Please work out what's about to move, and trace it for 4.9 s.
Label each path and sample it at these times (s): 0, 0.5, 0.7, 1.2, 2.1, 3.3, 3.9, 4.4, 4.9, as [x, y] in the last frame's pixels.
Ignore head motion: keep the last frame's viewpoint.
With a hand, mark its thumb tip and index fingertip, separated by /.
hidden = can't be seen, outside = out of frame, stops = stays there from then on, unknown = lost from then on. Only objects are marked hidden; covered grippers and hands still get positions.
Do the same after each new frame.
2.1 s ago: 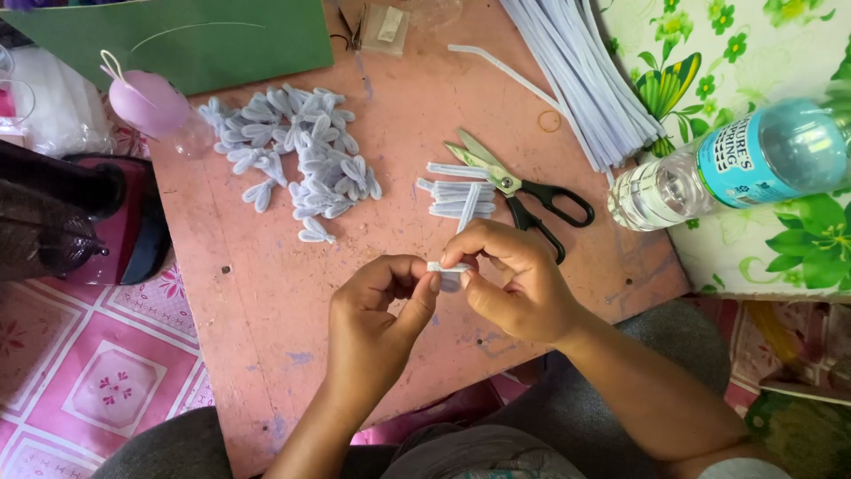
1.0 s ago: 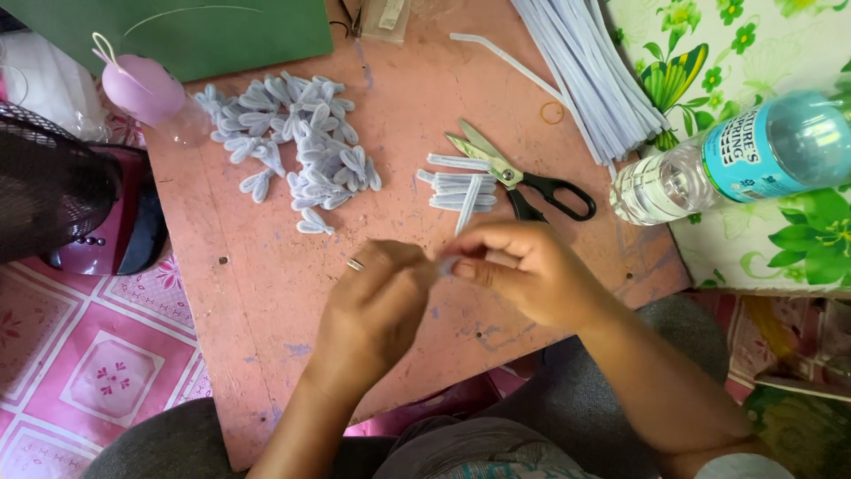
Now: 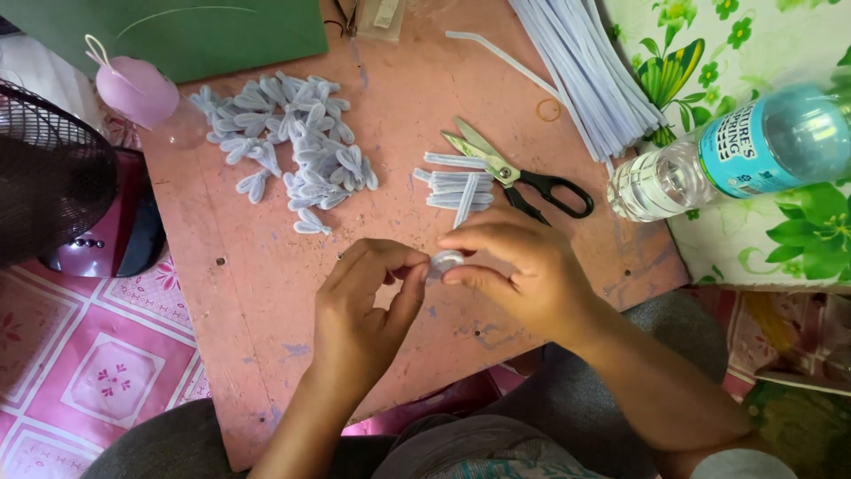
pale blue pipe cleaner piece: [444, 262] [434, 271] [424, 243] [431, 246] [405, 251] [415, 246] hidden hidden hidden
pale blue pipe cleaner piece: [465, 200] [465, 200] [465, 200] [465, 200] [465, 200] [465, 200] [454, 220] [456, 232] [450, 226]
left hand: [423, 261]/[423, 264] [418, 263]/[422, 266] [402, 254]/[408, 251] [438, 263]/[419, 241] [412, 250]/[412, 258] [421, 249]/[422, 259] [393, 232]/[358, 202] [431, 258]/[434, 251] [435, 261]/[428, 256]
right hand: [440, 272]/[431, 238] [437, 264]/[429, 250] [456, 251]/[447, 227] [438, 251]/[435, 240] [423, 263]/[418, 242] [433, 240]/[428, 249] [458, 202]/[450, 208] [456, 226]/[444, 205] [460, 217]/[480, 187]

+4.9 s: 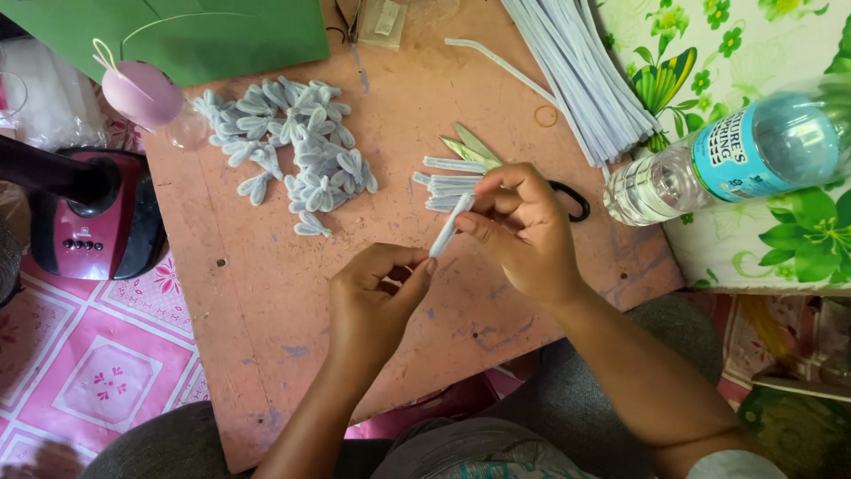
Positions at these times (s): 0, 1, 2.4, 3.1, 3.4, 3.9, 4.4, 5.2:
pale blue pipe cleaner piece: [449, 226] [442, 231] [454, 245] [450, 241] [472, 268] [457, 247] stops
left hand: [434, 263]/[427, 258] [430, 264]/[428, 265] [424, 268]/[427, 274] [423, 268]/[426, 278] [427, 279]/[429, 273] [433, 268]/[424, 267] [430, 271]/[428, 279] [434, 268]/[433, 267]
right hand: [459, 219]/[479, 190] [430, 267]/[440, 260] [439, 267]/[434, 261] [432, 269]/[421, 267] [446, 281]/[443, 289] [438, 283]/[443, 261] [441, 268]/[437, 257] [466, 251]/[462, 229]

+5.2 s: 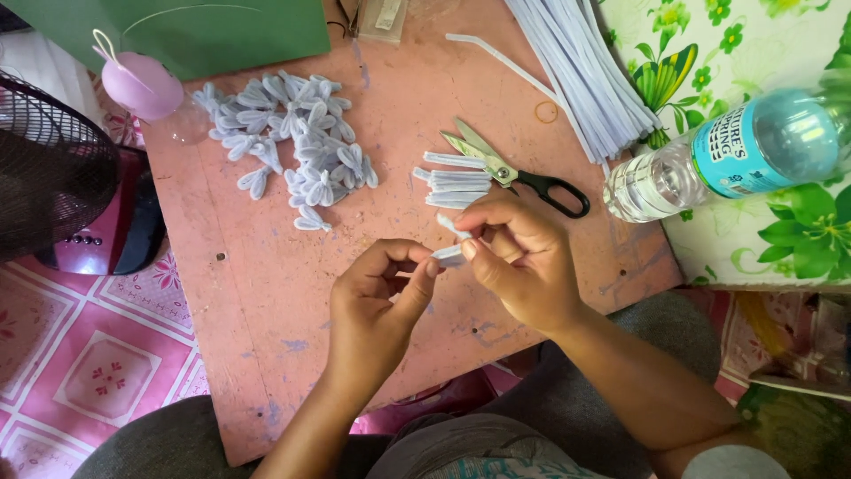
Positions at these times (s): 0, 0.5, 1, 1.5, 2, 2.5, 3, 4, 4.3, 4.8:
pale blue pipe cleaner piece: [452, 246] [454, 265] [438, 276] [445, 267] [435, 273] [440, 253] [436, 254] [417, 241] [407, 239] [414, 248]
left hand: [434, 262]/[432, 261] [445, 268]/[439, 267] [424, 260]/[420, 270] [434, 275]/[441, 289] [420, 264]/[419, 271] [418, 252]/[418, 250] [423, 256]/[425, 256] [424, 253]/[422, 246] [413, 245]/[416, 247] [423, 250]/[427, 262]
right hand: [465, 245]/[462, 224] [462, 262]/[439, 258] [434, 255]/[437, 263] [446, 268]/[449, 273] [436, 255]/[429, 252] [437, 260]/[427, 228] [444, 251]/[429, 226] [433, 243]/[426, 238] [427, 247]/[424, 237] [439, 239]/[429, 255]

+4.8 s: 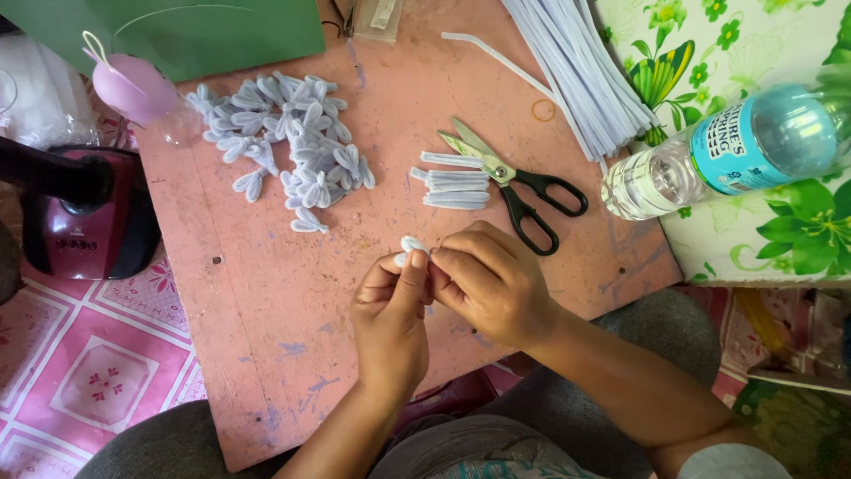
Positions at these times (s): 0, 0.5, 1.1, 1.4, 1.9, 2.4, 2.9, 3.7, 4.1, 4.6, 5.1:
pale blue pipe cleaner piece: [411, 250] [415, 238] [357, 211] [333, 200] stops
pale blue pipe cleaner piece: hidden hidden [450, 199] [454, 208] [453, 200] [447, 219] [448, 225] [436, 219] [444, 230] stops
left hand: [420, 252]/[425, 264] [448, 261]/[419, 228] [376, 234]/[335, 180] [412, 250]/[388, 207] [427, 259]/[411, 221] [441, 255]/[432, 256] [440, 259]/[434, 259] [428, 252]/[425, 255] [431, 260]/[429, 258] [425, 268]/[428, 277] [425, 274]/[430, 281]
right hand: [436, 241]/[426, 257] [437, 232]/[437, 244] [469, 209]/[473, 197] [472, 217]/[470, 199] [456, 212]/[460, 206] [434, 239]/[439, 231] [467, 207]/[469, 192] [426, 259]/[431, 250] [432, 255]/[457, 229] [446, 256]/[432, 262] [447, 274]/[442, 266]

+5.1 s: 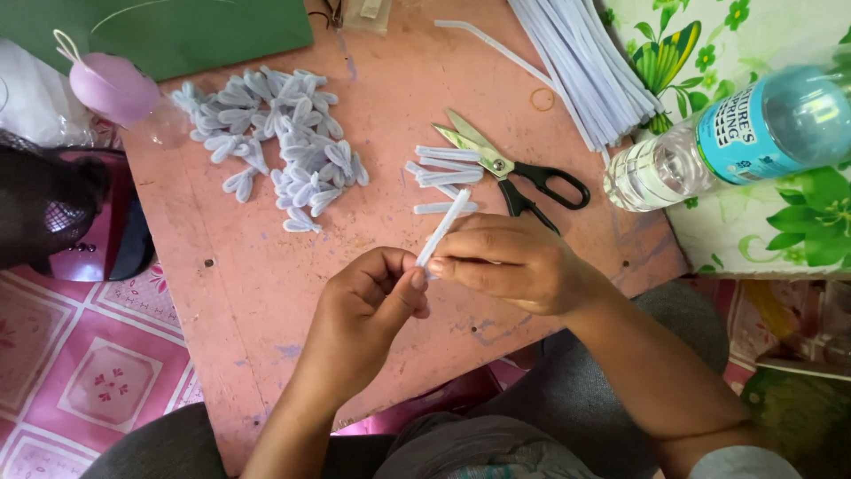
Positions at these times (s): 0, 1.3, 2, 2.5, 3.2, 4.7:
pale blue pipe cleaner piece: [441, 232] [459, 240] [446, 234] [448, 237] [432, 255] [419, 268]
left hand: [420, 275]/[426, 281] [421, 262]/[421, 257] [421, 267]/[420, 272] [445, 272]/[444, 276] [423, 261]/[419, 256] [410, 264]/[413, 270]
right hand: [442, 276]/[436, 268] [434, 265]/[439, 277] [425, 258]/[423, 248] [445, 240]/[454, 226] [443, 252]/[429, 243] [423, 265]/[413, 258]

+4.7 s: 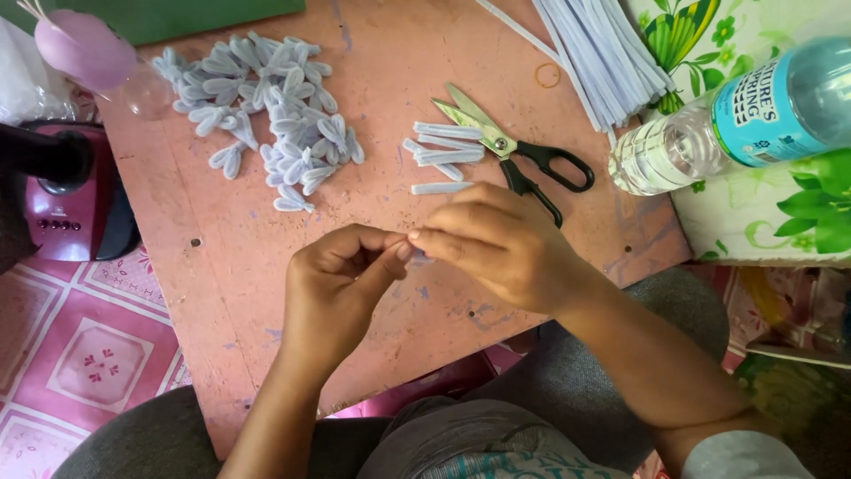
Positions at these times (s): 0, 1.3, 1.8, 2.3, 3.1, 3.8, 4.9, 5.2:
pale blue pipe cleaner piece: [416, 250] [410, 220] [413, 219] [405, 222] [392, 223] [406, 217] [399, 227] [397, 228]
left hand: [407, 246]/[409, 253] [397, 236]/[394, 232] [413, 227]/[405, 226] [415, 232]/[411, 231] [405, 225]/[407, 233] [417, 235]/[403, 217] [394, 219]/[393, 219] [366, 207]/[392, 199]
right hand: [421, 247]/[411, 240] [440, 213]/[428, 199] [422, 225]/[421, 219] [414, 222]/[416, 216] [406, 227]/[403, 221] [424, 215]/[417, 213] [408, 220]/[406, 235] [419, 218]/[417, 238]

